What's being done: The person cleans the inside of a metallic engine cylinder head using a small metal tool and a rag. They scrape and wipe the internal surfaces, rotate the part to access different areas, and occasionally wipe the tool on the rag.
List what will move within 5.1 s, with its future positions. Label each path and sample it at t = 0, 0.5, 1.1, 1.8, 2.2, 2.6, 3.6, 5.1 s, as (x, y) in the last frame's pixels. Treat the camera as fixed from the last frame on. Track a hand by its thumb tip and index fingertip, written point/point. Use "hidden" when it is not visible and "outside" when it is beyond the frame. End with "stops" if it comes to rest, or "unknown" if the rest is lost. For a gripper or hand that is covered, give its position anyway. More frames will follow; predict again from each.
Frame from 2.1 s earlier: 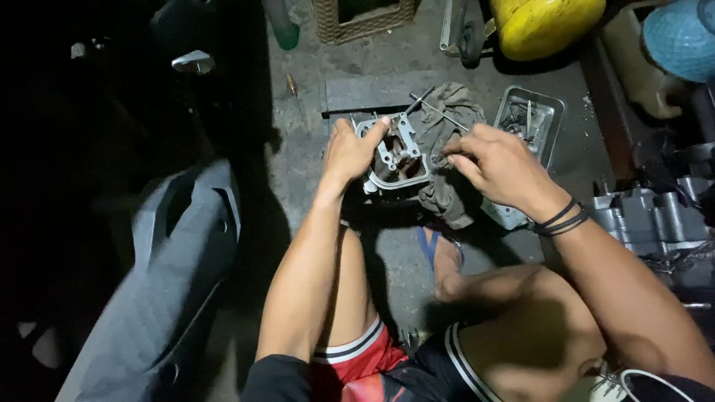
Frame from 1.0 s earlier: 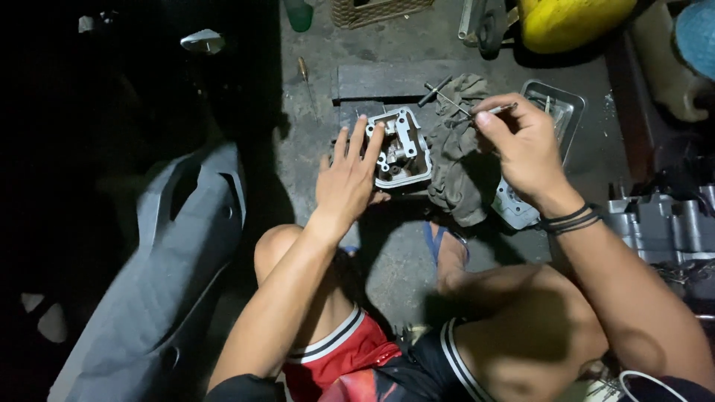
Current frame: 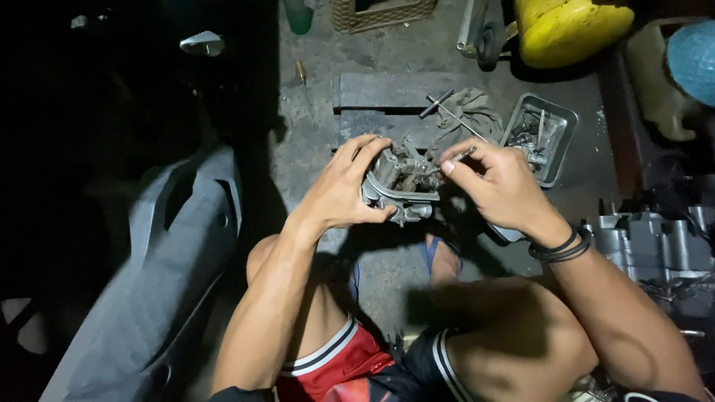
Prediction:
small metal scraping tool: (456, 159) (458, 164) (448, 173) (433, 192) (434, 190) (436, 188) (430, 193) (428, 191)
right hand: (450, 170)/(445, 163) (452, 173)/(448, 168) (446, 180)/(441, 174) (427, 194)/(425, 188) (431, 190)/(422, 182) (434, 188)/(426, 180) (425, 196)/(424, 189) (421, 190)/(424, 186)

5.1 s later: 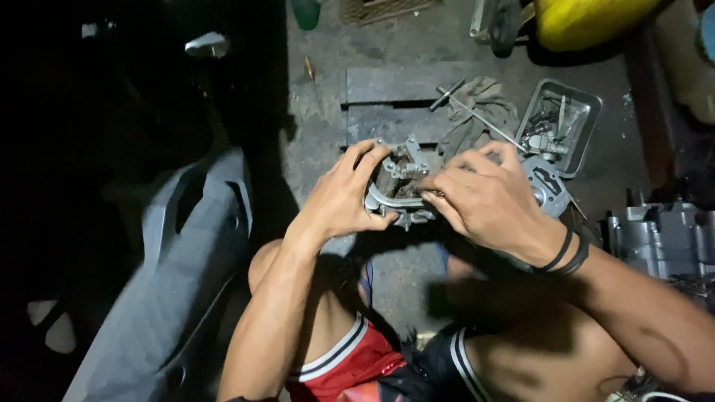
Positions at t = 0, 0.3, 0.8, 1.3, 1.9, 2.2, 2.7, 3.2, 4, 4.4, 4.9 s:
right hand: (425, 192)/(429, 187) (427, 193)/(432, 189) (430, 195)/(429, 189) (422, 192)/(430, 186) (425, 192)/(434, 184) (424, 198)/(435, 190) (422, 198)/(433, 190) (423, 201)/(435, 193) (428, 186)/(443, 182) (429, 192)/(440, 190) (428, 194)/(435, 191)

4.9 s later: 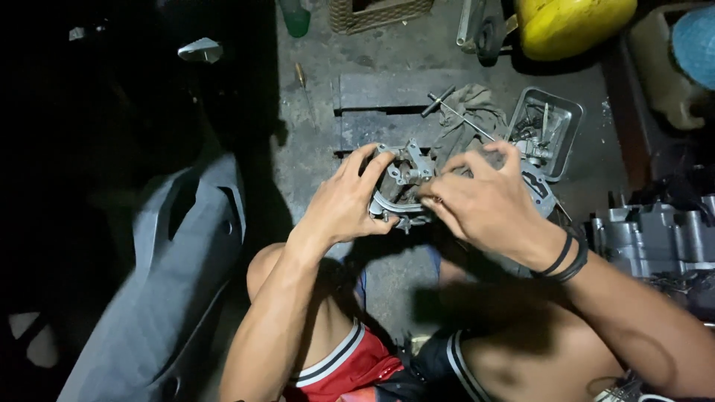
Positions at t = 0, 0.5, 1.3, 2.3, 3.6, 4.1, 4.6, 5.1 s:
small metal scraping tool: (431, 199) (429, 200) (439, 200) (449, 189) (431, 203) (434, 202) (440, 190) (429, 203)
right hand: (426, 197)/(432, 194) (426, 201)/(433, 194) (435, 200)/(437, 192) (444, 187)/(448, 184) (431, 203)/(433, 197) (432, 203)/(434, 198) (435, 189)/(438, 184) (430, 203)/(434, 198)

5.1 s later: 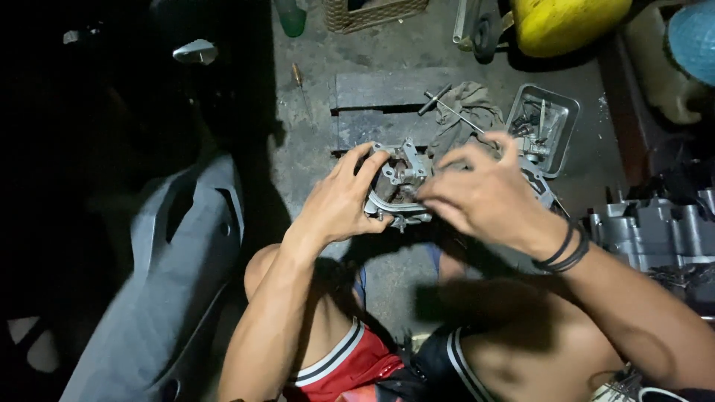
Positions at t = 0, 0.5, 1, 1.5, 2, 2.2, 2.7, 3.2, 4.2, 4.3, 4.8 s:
small metal scraping tool: (425, 200) (435, 190) (438, 184) (426, 196) (428, 189) (428, 183) (427, 179) (421, 172) (417, 176) (423, 167) (418, 172)
right hand: (426, 200)/(430, 195) (427, 194)/(432, 189) (431, 188)/(440, 183) (423, 200)/(429, 198) (422, 194)/(426, 188) (423, 188)/(429, 185) (419, 183)/(424, 178) (415, 180)/(415, 169) (414, 181)/(415, 175) (417, 173)/(418, 164) (415, 177)/(416, 172)

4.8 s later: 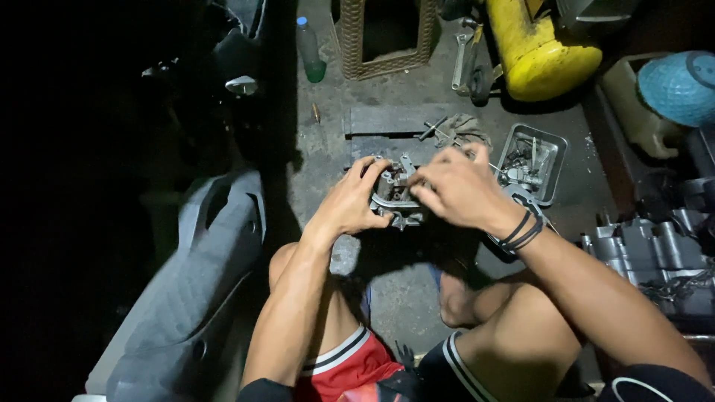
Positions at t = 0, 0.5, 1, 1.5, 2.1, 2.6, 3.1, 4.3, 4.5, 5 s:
small metal scraping tool: (419, 184) (417, 190) (417, 191) (416, 190) (414, 191) (411, 193) (460, 153) (466, 173) (463, 173) (471, 172)
left hand: (390, 222)/(388, 163) (390, 221)/(388, 163) (389, 222)/(387, 164) (388, 222)/(386, 163) (386, 220)/(385, 163) (386, 224)/(385, 167) (379, 231)/(388, 178) (368, 236)/(381, 191) (370, 236)/(383, 186) (379, 243)/(370, 168)
right hand: (416, 188)/(417, 186) (414, 192)/(414, 187) (411, 193)/(414, 190) (412, 196)/(414, 192) (413, 194)/(410, 189) (411, 195)/(411, 190) (461, 158)/(456, 150) (465, 180)/(461, 170) (462, 180)/(459, 168) (472, 180)/(467, 168)

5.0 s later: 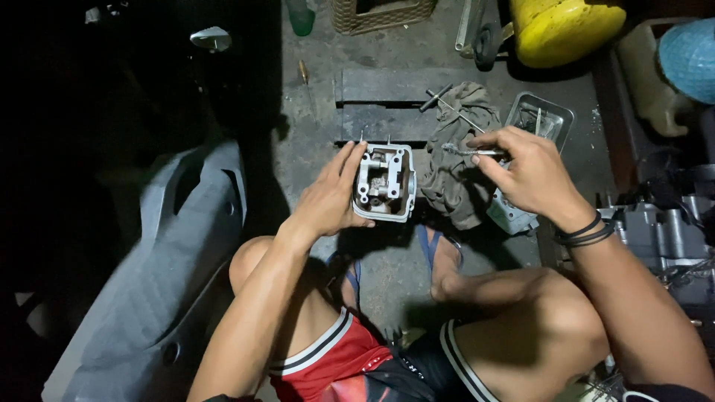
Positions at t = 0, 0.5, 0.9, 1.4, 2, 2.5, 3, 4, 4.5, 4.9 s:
metal engine cylinder head: (383, 182) (388, 185) (397, 189) (388, 140) (392, 138) (396, 142) (385, 122) (366, 114) (386, 128) (409, 152)
small metal scraping tool: (478, 153) (478, 155) (474, 148) (491, 125) (498, 127) (481, 146) (431, 118) (463, 123) (481, 125) (490, 143)
left hand: (368, 226)/(361, 141) (365, 217)/(374, 147) (371, 229)/(393, 161) (384, 193)/(369, 136) (402, 196)/(357, 125) (371, 143)/(362, 128) (384, 136)/(369, 159) (364, 151)/(299, 100) (352, 144)/(358, 145) (381, 171)/(391, 184)
right hand: (479, 163)/(473, 148) (478, 164)/(474, 152) (473, 156)/(471, 143) (500, 131)/(498, 116) (509, 130)/(503, 115) (454, 152)/(462, 113) (416, 126)/(431, 123) (420, 121)/(420, 73) (460, 117)/(444, 126) (460, 132)/(446, 116)

